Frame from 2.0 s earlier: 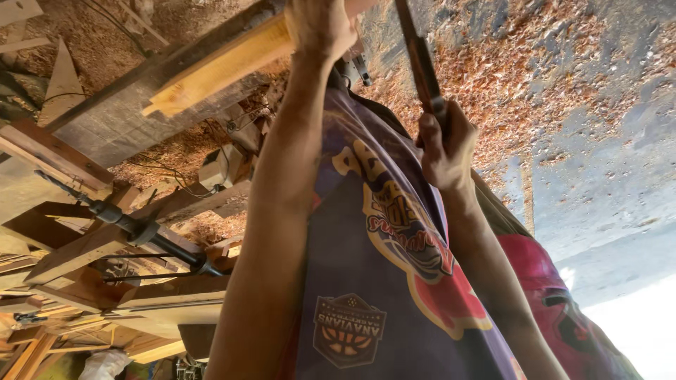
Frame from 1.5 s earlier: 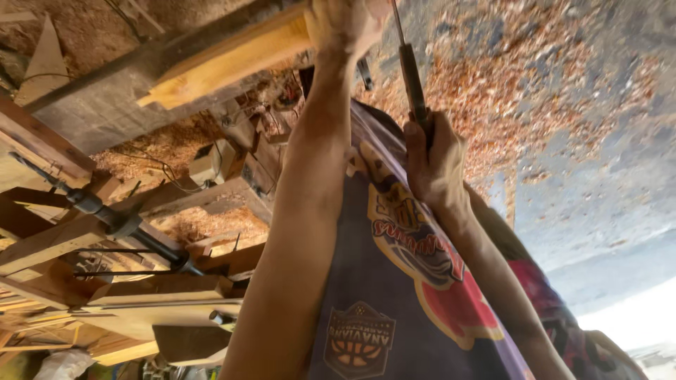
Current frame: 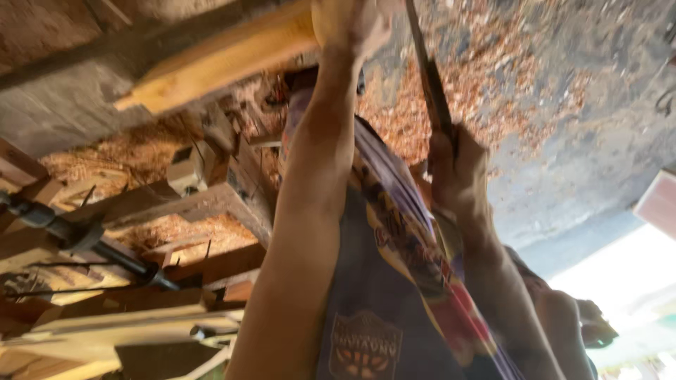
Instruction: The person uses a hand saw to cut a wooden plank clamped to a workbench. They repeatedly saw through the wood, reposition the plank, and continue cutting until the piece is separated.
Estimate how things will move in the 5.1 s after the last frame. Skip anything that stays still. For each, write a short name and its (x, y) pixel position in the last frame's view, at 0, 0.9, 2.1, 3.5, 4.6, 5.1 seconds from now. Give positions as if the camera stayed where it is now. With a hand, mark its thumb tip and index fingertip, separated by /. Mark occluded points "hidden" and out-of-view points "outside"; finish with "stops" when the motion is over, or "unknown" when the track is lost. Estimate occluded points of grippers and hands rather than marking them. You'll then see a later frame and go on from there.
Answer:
hand saw with wooden handle: (431, 76) (417, 48) (405, 20) (485, 51) (420, 45) (410, 13)
reddish wooden plank with tenons: (264, 51) (265, 48) (266, 40) (268, 19) (298, 36) (293, 44)
left hand: outside outside (367, 7)/outside outside (328, 5)/outside outside
right hand: (436, 140)/(436, 154) (420, 102)/(419, 123) (414, 82)/(417, 95) (488, 123)/(463, 136) (432, 104)/(423, 118) (423, 77)/(423, 100)

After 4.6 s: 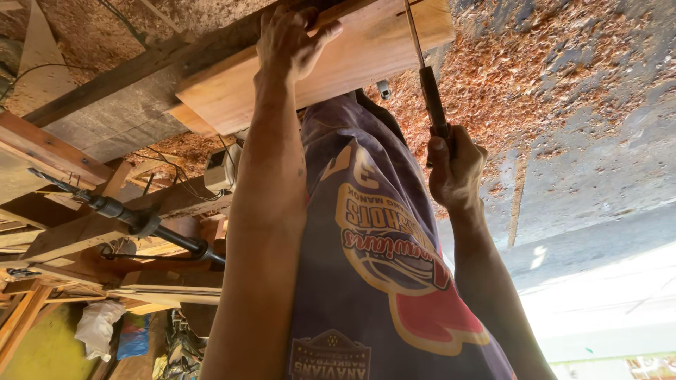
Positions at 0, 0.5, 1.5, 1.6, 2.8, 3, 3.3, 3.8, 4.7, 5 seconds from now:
hand saw with wooden handle: (426, 74) (408, 49) (423, 138) (429, 146) (437, 138) (443, 150) (419, 147) (436, 143) (416, 23) (436, 88)
reddish wooden plank with tenons: (312, 61) (307, 69) (316, 53) (314, 59) (326, 58) (334, 66) (323, 56) (321, 48) stops
left hand: (338, 31)/(317, 20) outside outside outside outside outside outside outside outside outside
right hand: (436, 137)/(432, 145) (421, 116)/(425, 134) (449, 229)/(454, 231) (453, 232)/(457, 236) (448, 227)/(458, 231) (461, 231)/(470, 232) (437, 242)/(451, 234) (457, 245)/(465, 236) (431, 94)/(437, 117) (455, 171)/(450, 181)

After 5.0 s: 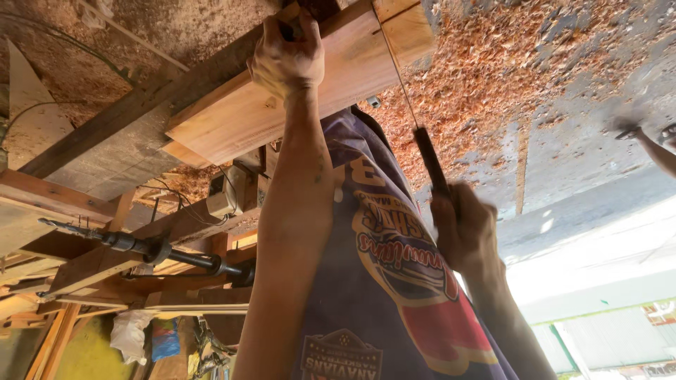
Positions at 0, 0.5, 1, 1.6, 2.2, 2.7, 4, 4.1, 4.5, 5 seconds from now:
hand saw with wooden handle: (417, 125) (399, 82) (400, 109) (414, 119) (384, 34) (383, 34) (392, 52) (388, 17) (460, 19) (458, 63)
reddish wooden plank with tenons: (299, 87) (302, 74) (309, 87) (310, 81) (315, 96) (308, 93) (302, 96) (303, 105) (294, 105) (298, 98)
left hand: (301, 15)/(290, 33) (301, 23)/(295, 22) (301, 11)/(297, 24) (302, 17)/(300, 25) (309, 35)/(305, 45) (309, 32)/(303, 44) (313, 34)/(300, 42) (313, 32)/(300, 39) (317, 29)/(304, 42) (335, 46)/(307, 30)
right hand: (443, 204)/(440, 211) (419, 163)/(421, 170) (421, 187)/(424, 193) (426, 170)/(430, 180) (394, 91)/(399, 111) (393, 94)/(402, 114) (406, 125)/(411, 135) (402, 65)/(398, 73) (469, 100)/(462, 121) (477, 136)/(474, 145)

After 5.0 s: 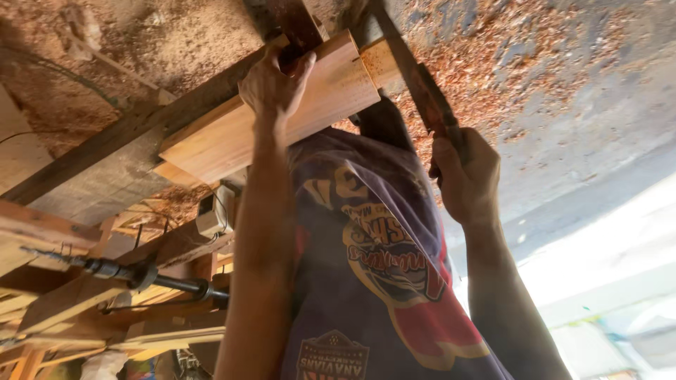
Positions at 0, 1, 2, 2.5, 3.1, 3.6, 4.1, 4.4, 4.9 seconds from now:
hand saw with wooden handle: (418, 76) (566, 61) outside outside outside outside outside outside outside
reddish wooden plank with tenons: (277, 114) outside outside outside outside outside outside outside outside
left hand: (311, 66)/(284, 52) (475, 52)/outside outside outside outside outside outside outside outside
right hand: (439, 139)/(437, 148) (560, 88)/(564, 89) outside outside outside outside outside outside outside

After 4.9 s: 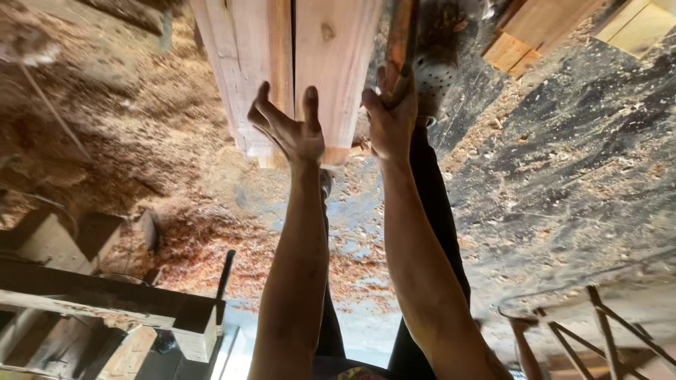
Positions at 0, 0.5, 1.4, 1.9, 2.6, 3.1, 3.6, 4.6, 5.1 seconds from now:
hand saw with wooden handle: (401, 37) (583, 37) (517, 122) (459, 276) (464, 311) (405, 335) (372, 358) outside outside
pale yellow wooden plank with tenons: hidden hidden (396, 74) outside outside outside (196, 317) (196, 325) (196, 329)
left hand: (319, 94)/(273, 88) (391, 28)/outside (398, 158)/(363, 122) outside/(331, 355) outside/(320, 364) outside (228, 331)/(216, 290) unknown
right hand: (369, 100)/(399, 72) (470, 120)/(489, 123) (481, 182)/(488, 187) (492, 313)/(488, 297) (493, 356)/(488, 351) (411, 365)/(405, 370) (368, 372)/(362, 375) outside outside

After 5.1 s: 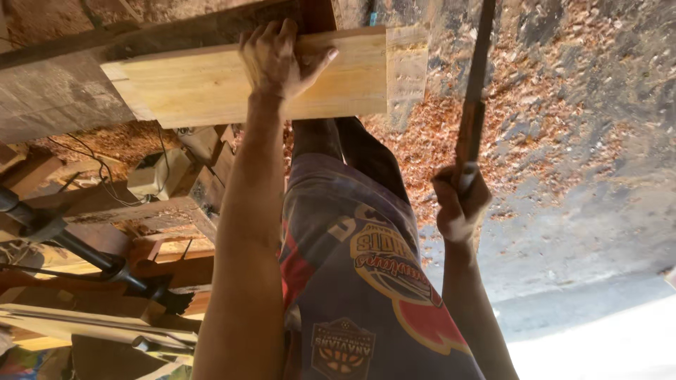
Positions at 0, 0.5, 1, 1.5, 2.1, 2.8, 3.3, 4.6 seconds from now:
hand saw with wooden handle: (475, 100) (459, 70) (447, 82) (453, 138) (430, 102) (423, 97) (421, 177) (413, 114)
pale yellow wooden plank with tenons: (269, 79) (277, 77) (289, 53) (258, 64) (274, 52) hidden hidden (261, 43)
left hand: (332, 51)/(294, 26) (342, 99)/(331, 39) (314, 76)/(316, 38) (344, 55)/(343, 4) (371, 49)/(381, 11) unknown
right hand: (444, 179)/(441, 180) (448, 158)/(442, 168) (438, 160)/(432, 168) (448, 181)/(442, 183) (427, 162)/(420, 177) (418, 152)/(414, 166) (424, 242)/(422, 255) (419, 180)/(421, 190)

